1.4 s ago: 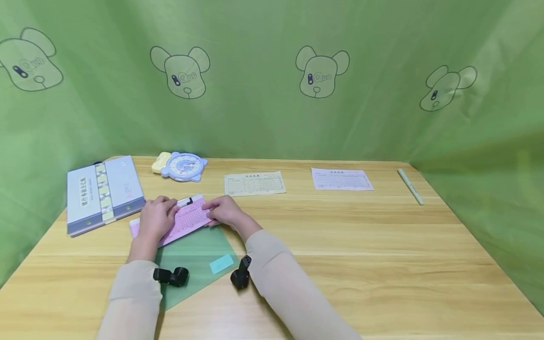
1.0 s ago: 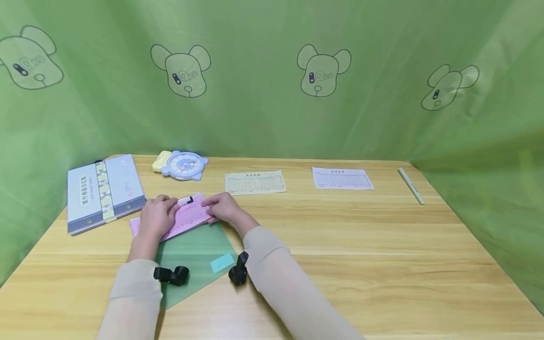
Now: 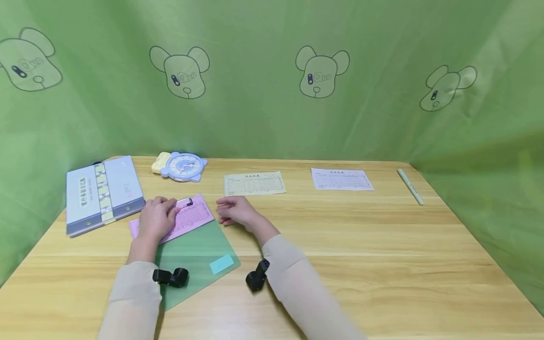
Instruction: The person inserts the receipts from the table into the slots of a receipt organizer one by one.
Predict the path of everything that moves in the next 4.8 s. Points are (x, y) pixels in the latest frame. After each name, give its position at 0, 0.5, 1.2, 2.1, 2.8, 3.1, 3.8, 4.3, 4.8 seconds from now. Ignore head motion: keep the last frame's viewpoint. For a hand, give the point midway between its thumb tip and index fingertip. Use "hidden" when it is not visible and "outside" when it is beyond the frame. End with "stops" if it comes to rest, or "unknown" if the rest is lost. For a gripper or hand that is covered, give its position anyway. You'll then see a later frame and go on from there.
pale yellow receipt: (254, 183) (254, 183) (254, 184) (254, 184) (255, 185) (254, 186) (258, 189) (260, 187) (236, 198)
right hand: (232, 206) (269, 187) (291, 178) (289, 182) (287, 178) (286, 180) (294, 182) (296, 185) (277, 191)

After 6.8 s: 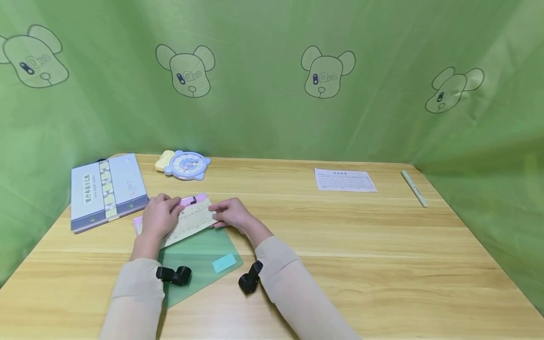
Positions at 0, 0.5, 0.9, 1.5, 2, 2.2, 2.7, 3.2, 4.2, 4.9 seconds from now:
right hand: (225, 212) (223, 210) (222, 207) (222, 207) (234, 208) (249, 203) (301, 184) (352, 171) (369, 176) (370, 183)

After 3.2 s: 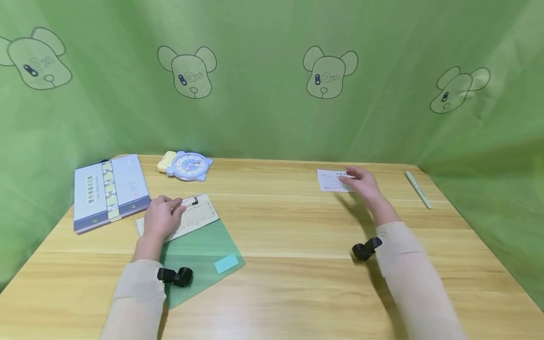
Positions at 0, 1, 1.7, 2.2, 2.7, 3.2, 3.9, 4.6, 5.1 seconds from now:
white receipt: (344, 181) (346, 182) (343, 186) (343, 188) (342, 188) (342, 188) (333, 186) (290, 177) (240, 196)
right hand: (355, 172) (372, 177) (373, 184) (372, 187) (371, 188) (375, 188) (369, 190) (331, 180) (287, 192)

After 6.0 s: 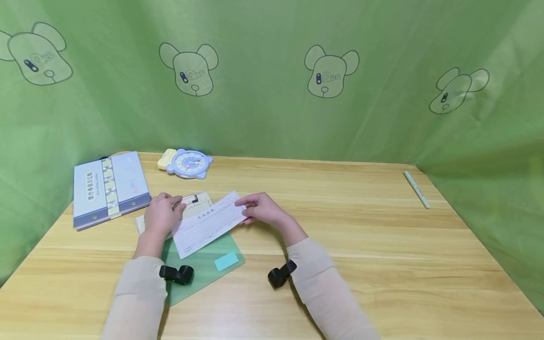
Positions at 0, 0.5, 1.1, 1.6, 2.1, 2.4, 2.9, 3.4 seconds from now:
white receipt: (209, 225) (187, 226) (182, 221) (181, 218) stops
right hand: (253, 208) (232, 213) (227, 212) (226, 210) (223, 207) (223, 206) (222, 206) (227, 214)

